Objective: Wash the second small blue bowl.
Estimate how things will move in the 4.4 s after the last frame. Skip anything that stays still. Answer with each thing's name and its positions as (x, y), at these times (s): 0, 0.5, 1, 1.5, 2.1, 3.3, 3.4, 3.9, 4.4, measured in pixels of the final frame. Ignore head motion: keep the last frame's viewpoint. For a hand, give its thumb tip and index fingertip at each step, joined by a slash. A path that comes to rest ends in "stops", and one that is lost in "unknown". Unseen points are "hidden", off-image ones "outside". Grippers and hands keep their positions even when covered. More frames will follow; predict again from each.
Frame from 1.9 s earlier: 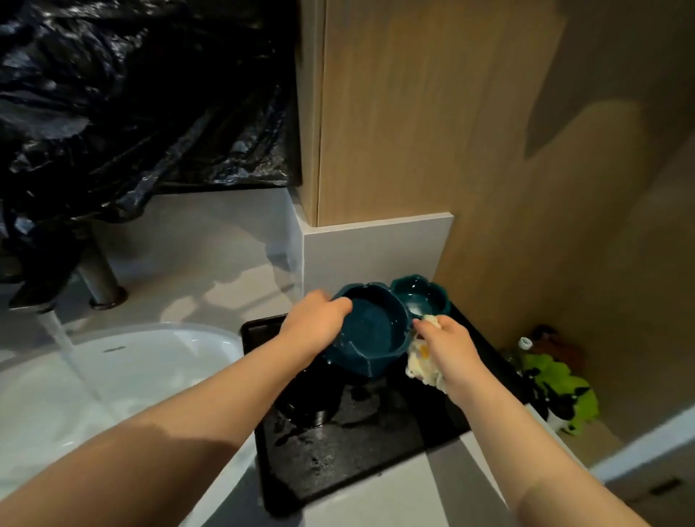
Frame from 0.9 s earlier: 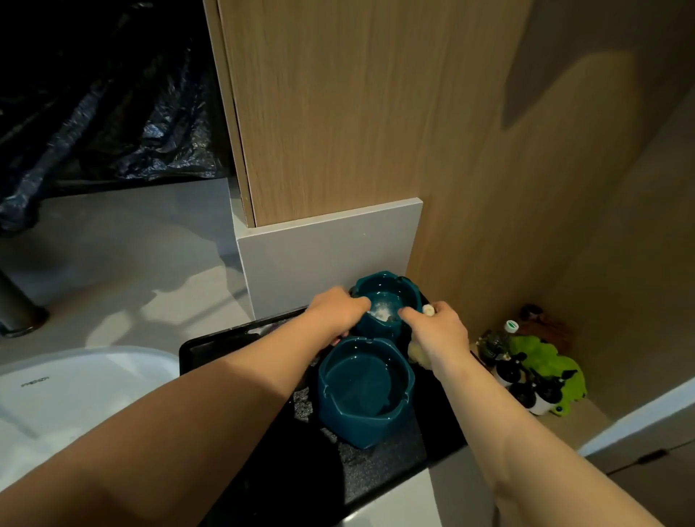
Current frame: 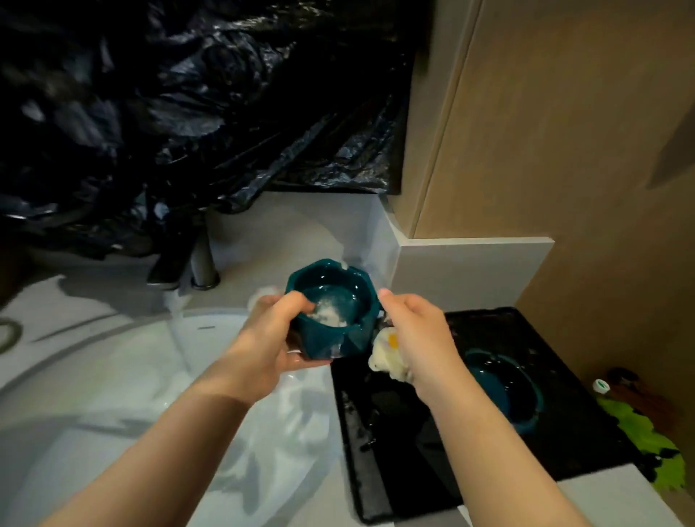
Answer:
small teal octagonal bowl: (332, 309) (180, 367) (200, 367) (197, 362) (193, 365) (181, 409) (180, 409) (173, 376) (169, 360)
cream spotted dishcloth: (389, 354) (247, 396) (252, 369) (241, 352) (243, 371) (198, 368) (203, 370) (208, 396) (210, 401)
left hand: (314, 306)/(316, 298) (172, 366)/(175, 366) (190, 375)/(195, 365) (185, 372)/(189, 366) (188, 360)/(188, 358) (200, 380)/(205, 372) (198, 378)/(202, 365) (186, 374)/(194, 360) (183, 360)/(184, 335)
right hand: (376, 289)/(374, 315) (242, 361)/(249, 356) (248, 337)/(259, 339) (232, 339)/(243, 342) (239, 329)/(252, 340) (192, 364)/(187, 356) (200, 369)/(192, 352) (217, 362)/(207, 373) (211, 395)/(193, 399)

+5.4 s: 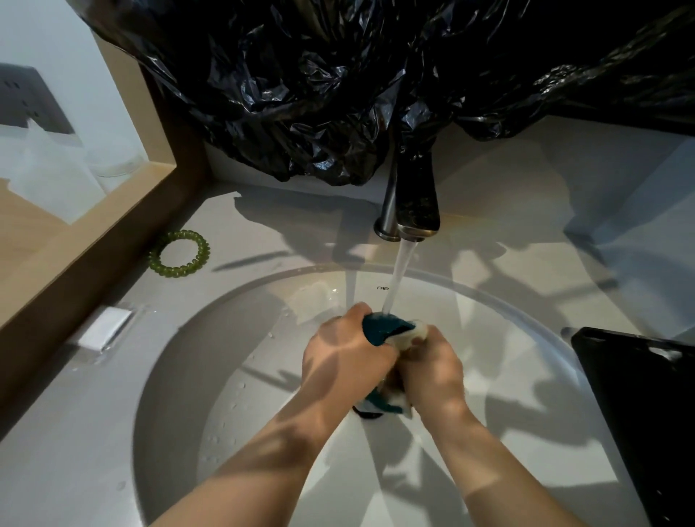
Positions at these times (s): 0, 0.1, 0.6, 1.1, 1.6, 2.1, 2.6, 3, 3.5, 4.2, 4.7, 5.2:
small teal octagonal bowl: (383, 350) (388, 398) (381, 333) (388, 373) (373, 345) (381, 365) (388, 339) (390, 384) (381, 340) (383, 337) (384, 334) (393, 382)
cream spotted dishcloth: (403, 348) (401, 345) (388, 391) (404, 340) (396, 367) (403, 352) (413, 349) (403, 342) (378, 392) (390, 381) (394, 367) (393, 333)
left hand: (384, 343)/(384, 319) (392, 363)/(400, 336) (379, 332)/(366, 281) (383, 346)/(379, 317) (371, 342)/(362, 302) (380, 350)/(374, 310) (384, 337)/(369, 293) (388, 374)/(386, 308) (368, 338)/(356, 296) (374, 344)/(371, 294) (373, 331)/(379, 299) (392, 340)/(395, 310)
right hand: (396, 338)/(402, 350) (389, 345)/(378, 351) (391, 369)/(378, 351) (405, 339)/(393, 328) (384, 348)/(391, 339) (390, 352)/(391, 321) (412, 342)/(398, 334) (404, 346)/(387, 338) (372, 379)/(366, 368) (398, 364)/(386, 351) (400, 358)/(381, 339) (396, 335)/(377, 314)

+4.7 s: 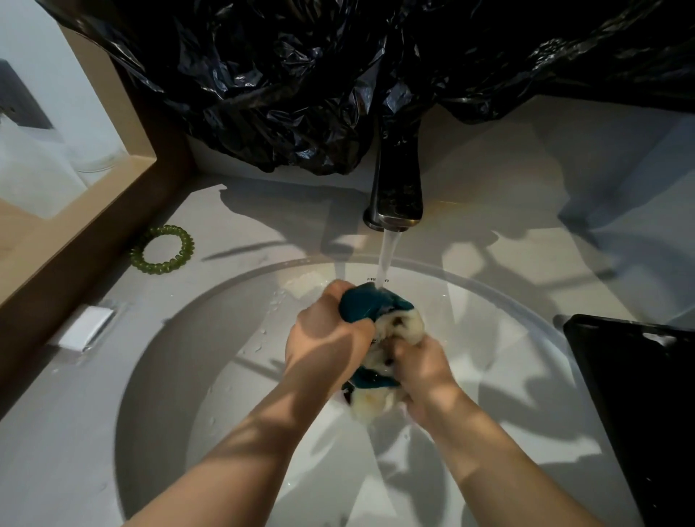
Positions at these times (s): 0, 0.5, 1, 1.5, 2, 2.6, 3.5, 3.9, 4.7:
small teal octagonal bowl: (372, 326) (382, 375) (375, 378) (375, 315) (369, 363) (377, 349) (375, 339) (349, 325) (364, 342)
cream spotted dishcloth: (384, 359) (383, 325) (393, 326) (378, 367) (385, 316) (410, 324) (419, 306) (388, 334) (398, 315)
left hand: (361, 324)/(368, 291) (381, 332)/(384, 302) (383, 355)/(382, 338) (382, 326)/(361, 295) (396, 334)/(379, 317) (389, 351)/(379, 312) (364, 286)/(404, 314) (338, 277)/(373, 310) (365, 295)/(393, 324)
right hand: (391, 349)/(371, 331) (386, 327)/(367, 306) (390, 334)/(373, 325) (384, 343)/(371, 335) (387, 316)/(367, 292) (404, 308)/(391, 322) (398, 311)/(391, 297) (384, 311)/(374, 362) (374, 301)/(349, 301)

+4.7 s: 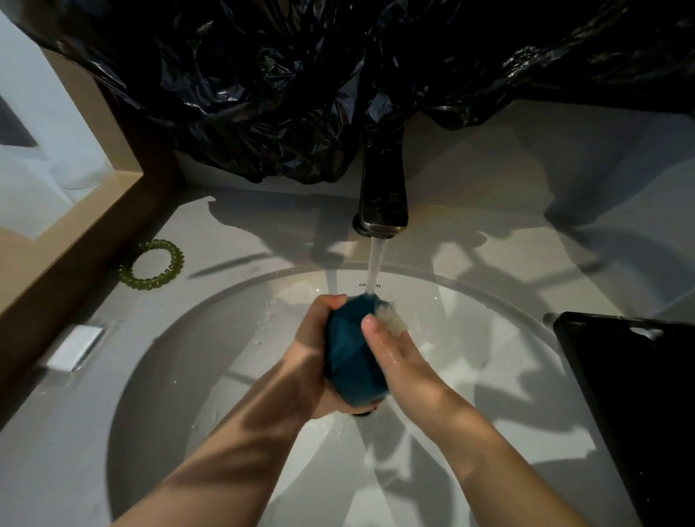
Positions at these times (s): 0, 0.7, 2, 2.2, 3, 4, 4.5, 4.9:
small teal octagonal bowl: (357, 349) (366, 351) (370, 365) (352, 372) (349, 371) (364, 376) (350, 345) (333, 318)
cream spotted dishcloth: (390, 321) (390, 308) (428, 348) (375, 342) (367, 358) (401, 382) (368, 380) (341, 350)
left hand: (357, 302)/(386, 330) (362, 305)/(393, 334) (350, 309)/(369, 328) (344, 318)/(365, 334) (356, 291)/(385, 313) (364, 288)/(399, 328) (332, 280)/(384, 309) (317, 300)/(359, 306)
right hand: (364, 309)/(341, 308) (345, 349)/(343, 319) (467, 291)/(446, 310) (384, 306)/(377, 316) (364, 298)/(353, 278) (381, 311)/(366, 323) (370, 297)/(355, 302) (336, 333)/(346, 289)

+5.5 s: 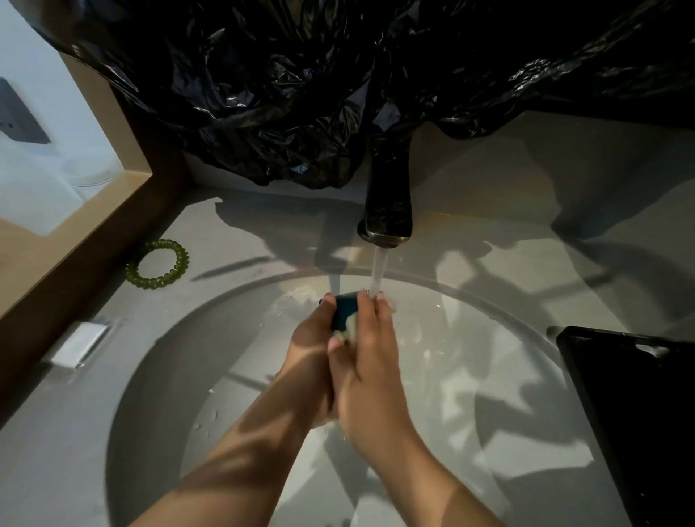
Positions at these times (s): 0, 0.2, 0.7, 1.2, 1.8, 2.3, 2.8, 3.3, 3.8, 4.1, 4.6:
small teal octagonal bowl: (344, 315) (353, 394) (345, 322) (365, 334) (350, 327) (352, 361) (371, 358) (370, 374) (327, 328) (365, 346) (359, 348)
cream spotted dishcloth: (347, 330) (380, 400) (356, 342) (393, 380) (366, 388) (379, 387) (399, 405) (402, 384) (365, 352) (378, 402) (382, 397)
left hand: (341, 294)/(378, 301) (363, 306)/(390, 319) (328, 294)/(370, 316) (330, 290)/(367, 300) (318, 297)/(356, 295) (358, 296)/(365, 332) (370, 308)/(379, 326) (377, 318)/(379, 346) (314, 281)/(349, 317) (369, 301)/(369, 301) (358, 298)/(388, 324)
right hand: (335, 325)/(351, 277) (372, 298)/(370, 270) (347, 333)/(365, 291) (408, 298)/(380, 301) (401, 300)/(403, 283) (389, 303)/(361, 312) (401, 288)/(390, 330) (411, 293)/(364, 323) (324, 375)/(335, 348) (395, 293)/(356, 318) (361, 308)/(358, 343)

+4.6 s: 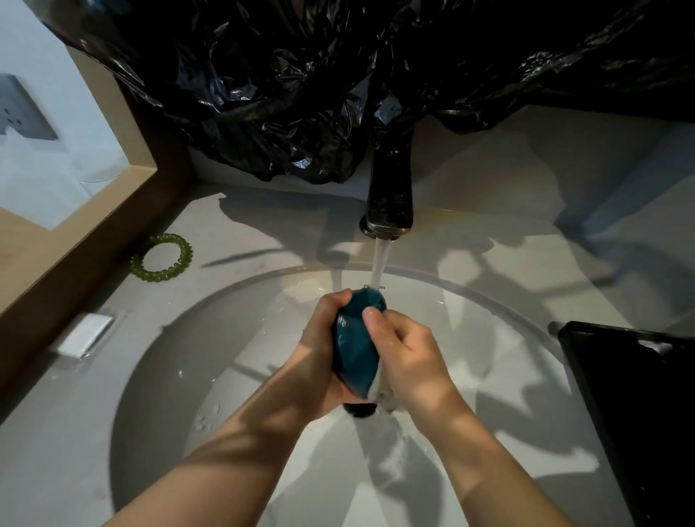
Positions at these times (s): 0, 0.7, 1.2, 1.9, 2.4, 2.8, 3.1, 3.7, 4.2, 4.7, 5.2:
small teal octagonal bowl: (359, 341) (338, 305) (344, 317) (350, 331) (351, 350) (362, 355) (376, 346) (382, 339) (384, 325) (380, 339) (399, 373)
cream spotted dishcloth: (382, 389) (345, 354) (364, 348) (373, 341) (406, 336) (404, 358) (444, 338) (474, 339) (449, 208) (454, 305) (487, 431)
left hand: (359, 292)/(389, 318) (334, 276)/(365, 307) (335, 272)/(391, 310) (357, 295)/(391, 311) (350, 333)/(362, 327) (363, 337)/(366, 331) (369, 319)/(368, 324) (388, 306)/(376, 307) (407, 296)/(388, 284) (396, 328)/(390, 276) (392, 377)/(429, 326)
right hand: (362, 301)/(359, 336) (331, 314)/(328, 336) (357, 305)/(352, 327) (379, 295)/(375, 335) (399, 306)/(411, 315) (398, 336)/(397, 325) (452, 318)/(453, 316) (462, 325)/(457, 317) (450, 183)/(460, 86) (452, 271)/(449, 224) (490, 400)/(492, 393)

